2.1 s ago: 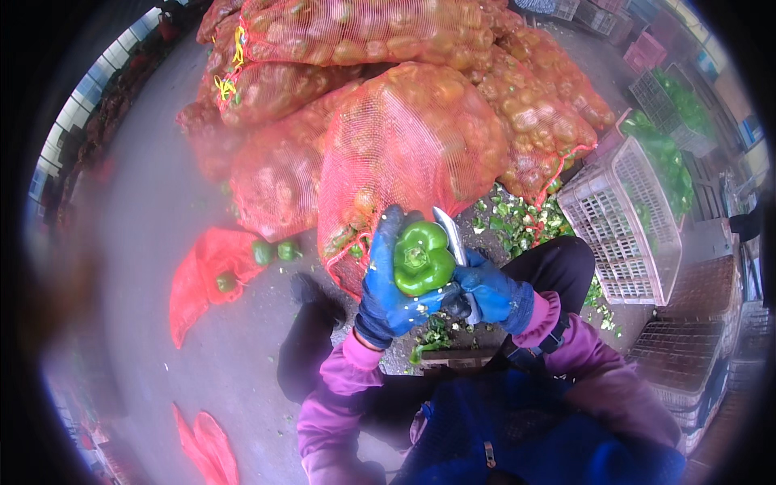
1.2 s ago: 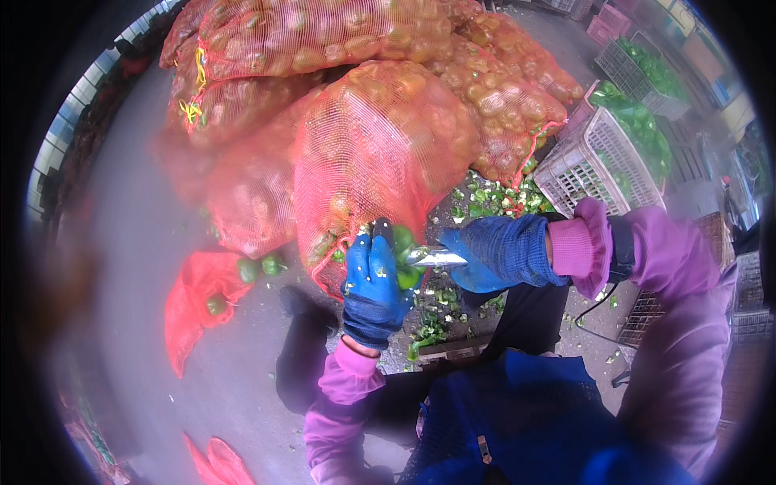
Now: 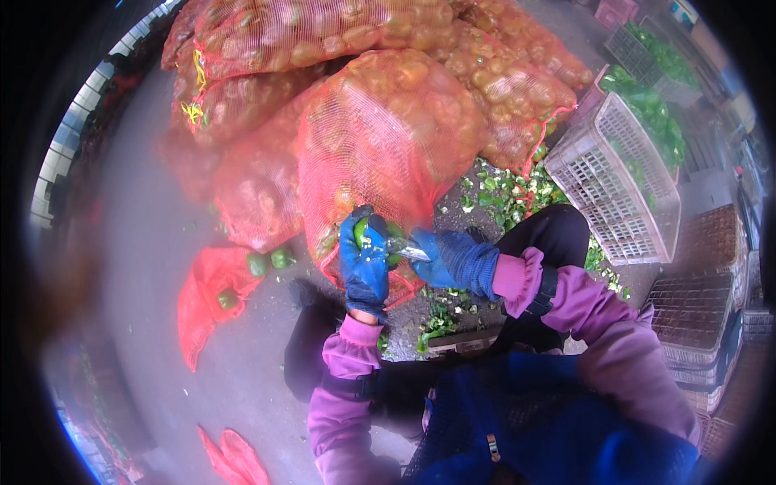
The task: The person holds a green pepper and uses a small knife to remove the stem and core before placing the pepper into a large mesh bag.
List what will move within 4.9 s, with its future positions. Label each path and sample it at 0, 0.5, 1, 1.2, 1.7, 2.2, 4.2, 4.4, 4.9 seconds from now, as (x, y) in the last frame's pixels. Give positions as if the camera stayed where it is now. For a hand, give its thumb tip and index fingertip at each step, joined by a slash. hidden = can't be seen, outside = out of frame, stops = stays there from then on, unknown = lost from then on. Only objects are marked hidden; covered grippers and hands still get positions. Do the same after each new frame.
small metal coring knife: (410, 251) (448, 174) (393, 212) (402, 214) (456, 174) (499, 143) (438, 264) (449, 279) (465, 206)
green bell pepper: (380, 241) (380, 225) (380, 229) (396, 239) (567, 93) hidden hidden hidden hidden
green bell pepper: (381, 343) (381, 343) (381, 343) (381, 343) (381, 343) (381, 343) (405, 281) (426, 298) (404, 266)
left hand: (376, 225)/(371, 211) (337, 216)/(357, 193) (382, 224)/(376, 210) (370, 226)/(383, 214) (502, 87)/(539, 79) (351, 301)/(344, 316) (412, 285)/(399, 250) (450, 321)/(452, 314) (439, 291)/(413, 223)
right hand: (414, 261)/(415, 245) (428, 201)/(429, 183) (403, 230)/(412, 215) (410, 229)/(415, 213) (505, 146)/(506, 129) (506, 168)/(500, 150) (479, 252)/(453, 241) (472, 266)/(461, 254) (464, 247)/(434, 210)

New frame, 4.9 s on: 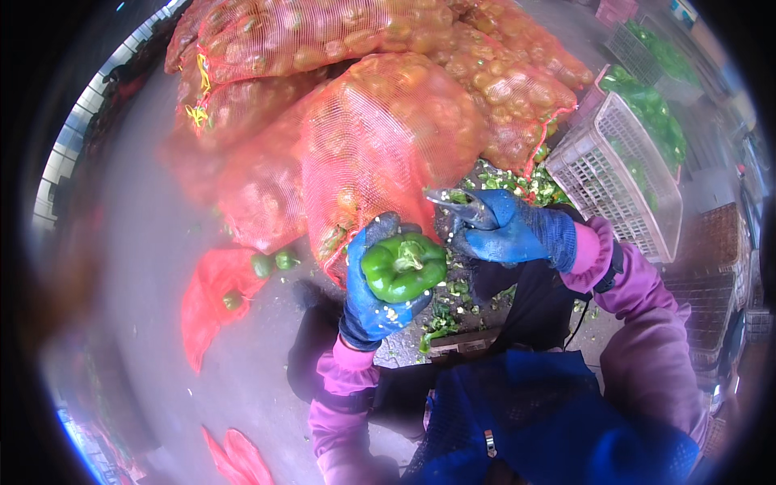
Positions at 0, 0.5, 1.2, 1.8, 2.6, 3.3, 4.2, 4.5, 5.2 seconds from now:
small metal coring knife: (463, 207) (465, 270) (470, 205) (550, 186) (469, 170) (447, 194) (427, 250) (445, 220) (438, 259)
green bell pepper: (404, 267) (434, 295) (416, 271) (557, 165) hidden hidden hidden hidden hidden
open red mesh sack of peppers: (388, 155) (388, 155) (388, 155) (388, 155) (392, 179) (384, 179) (386, 164) (383, 166) (386, 160)
left hand: (438, 291)/(411, 224) (458, 311)/(440, 249) (430, 282)/(399, 237) (417, 247)/(384, 201) (403, 252)/(403, 252) (372, 283)/(384, 280) (403, 278)/(411, 266) (392, 309)/(388, 291) (427, 296)/(405, 251)
right hand: (461, 247)/(433, 212) (495, 260)/(472, 246) (466, 251)/(439, 214) (552, 169)/(521, 165) (463, 191)/(454, 175) (448, 213)/(440, 203) (420, 270)/(413, 259) (434, 237)/(436, 231) (452, 282)/(448, 256)

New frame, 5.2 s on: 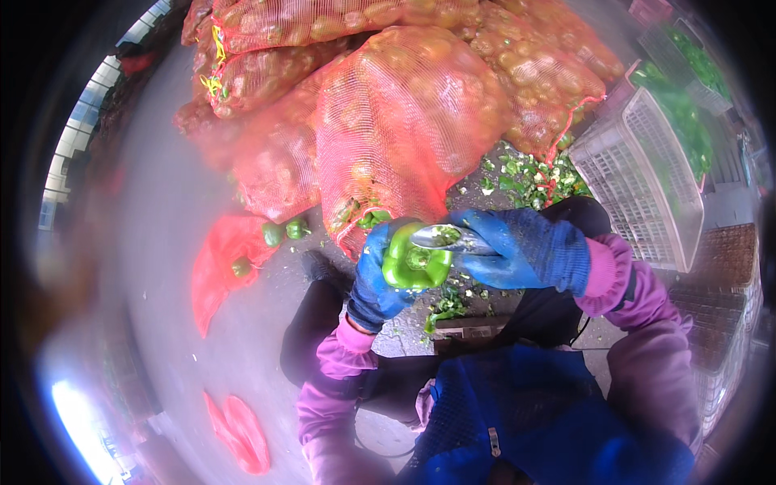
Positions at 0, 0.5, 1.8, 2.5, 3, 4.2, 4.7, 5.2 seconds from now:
small metal coring knife: (451, 239) (448, 247) (422, 214) (428, 234) (415, 217) (707, 125) (480, 185) (463, 200)
green bell pepper: (416, 256) (413, 251) (421, 246) (410, 227) (390, 216) (675, 111) hidden hidden
green bell pepper: hidden hidden hidden hidden hidden (417, 266) (416, 242) (414, 195)
open red mesh sack of peppers: (406, 127) (406, 127) (406, 127) (406, 127) (406, 127) (415, 140) (405, 123) (405, 123)
left hand: (436, 276)/(417, 226) (436, 266)/(422, 231) (383, 229)/(422, 222) (391, 216)/(404, 202) (362, 214)/(388, 194) (353, 201)/(368, 207) (434, 277)/(413, 268) (436, 232)/(407, 170)
right hand: (463, 264)/(462, 237) (474, 251)/(477, 243) (435, 228)/(440, 214) (446, 248)/(449, 233) (403, 248)/(395, 240) (647, 114)/(648, 109) (486, 204)/(483, 184) (448, 168)/(432, 198)

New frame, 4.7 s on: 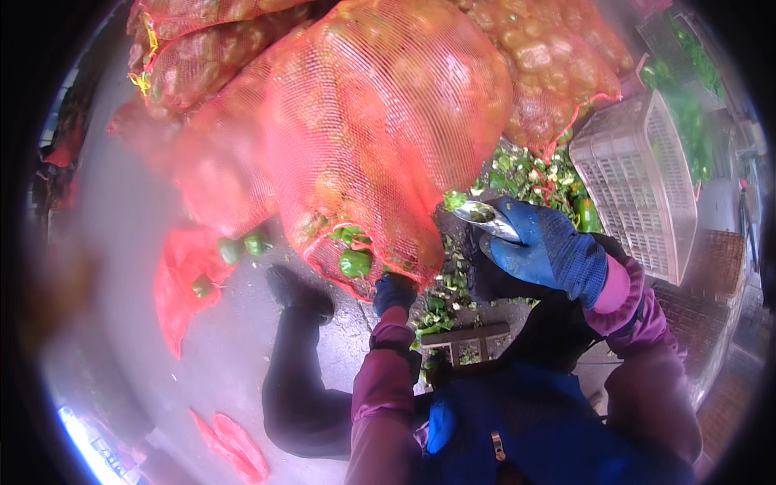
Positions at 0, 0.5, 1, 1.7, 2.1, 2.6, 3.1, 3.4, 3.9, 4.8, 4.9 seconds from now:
small metal coring knife: (485, 218) (474, 261) (473, 322) (461, 329) (483, 298) (449, 312) (470, 316) (455, 319) (508, 251) (621, 216) (565, 198)
green bell pepper: (406, 298) (419, 292) (422, 377) (430, 378) (419, 394) (435, 365) (431, 378) (437, 365) (433, 380) hidden hidden
left hand: (412, 286)/(387, 275) (442, 316)/(396, 222) (456, 363)/(392, 277) (448, 366)/(450, 333) (445, 365)/(353, 309) (455, 359)/(424, 294) (452, 356)/(425, 308) (453, 368)/(468, 356) (465, 358)/(399, 294) (360, 278)/(335, 263) (370, 265)/(338, 249)
right hand: (492, 245)/(487, 215) (458, 223)/(429, 254) (476, 355)/(446, 310) (488, 341)/(481, 318) (493, 330)/(489, 294) (466, 314)/(470, 296) (506, 321)/(494, 292) (484, 321)/(476, 297) (496, 280)/(463, 267) (621, 160)/(588, 141) (568, 190)/(540, 172)

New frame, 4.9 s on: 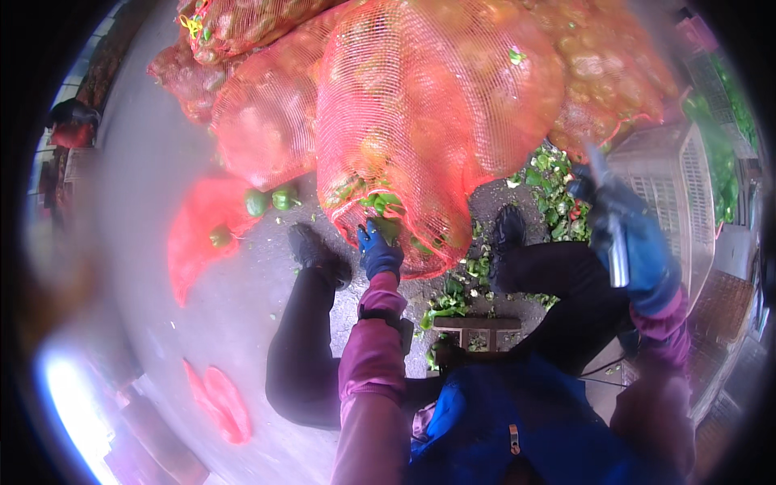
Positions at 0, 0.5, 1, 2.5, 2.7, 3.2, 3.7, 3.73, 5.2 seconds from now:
small metal coring knife: (606, 200) (531, 198) (503, 294) (494, 295) (517, 253) (489, 302) (479, 291) (482, 295) (646, 127)
green bell pepper: (386, 229) (383, 238) (451, 338) (424, 285) (428, 311) (432, 294) (446, 312) (448, 315) hidden
left hand: (396, 240)/(366, 219) (380, 227)/(369, 226) (496, 359)/(451, 251) (451, 294)/(414, 227) (470, 314)/(422, 252) (463, 296)/(417, 234) (476, 325)/(461, 271) (480, 329)/(469, 275) (299, 211)/(292, 191)
right hand: (610, 192)/(585, 172) (525, 229)/(514, 190) (492, 364)/(450, 251) (485, 340)/(455, 318) (510, 299)/(514, 262) (522, 323)/(537, 301) (516, 296)/(515, 274) (514, 302)/(513, 281) (630, 134)/(635, 123)

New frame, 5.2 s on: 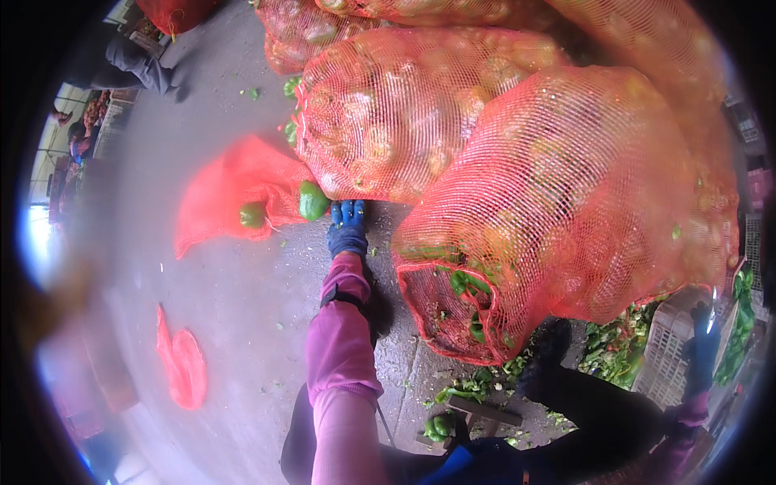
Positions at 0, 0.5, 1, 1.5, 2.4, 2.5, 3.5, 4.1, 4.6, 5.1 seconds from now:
small metal coring knife: (712, 315) (677, 283) (612, 408) (602, 477) (577, 431) (576, 429) (691, 434) (698, 325) (689, 279) (694, 395)
green bell pepper: hidden (423, 234) (562, 410) (542, 459) (541, 428) (540, 428) (696, 449) hidden hidden hidden
green bell pepper: (313, 200) (313, 200) (313, 200) (313, 200) (313, 200) (313, 200) (313, 200) (312, 235) (332, 219) (545, 397)
left hand: (357, 227)/(359, 201) (422, 234)/(413, 217) (569, 464)/(589, 370) outside/(575, 468) (548, 475)/(575, 408) (549, 473)/(574, 407) (546, 462)/(577, 406) (327, 227)/(291, 233) (334, 216)/(326, 217) (464, 352)/(577, 331)
right hand: (700, 317)/(705, 304) (662, 300)/(665, 271) (567, 449)/(624, 380) (610, 483)/(624, 469) (584, 440)/(598, 425) (581, 440)/(593, 425) (699, 430)/(698, 401) (696, 329)/(699, 321) (685, 300)/(688, 289) (663, 420)/(711, 368)

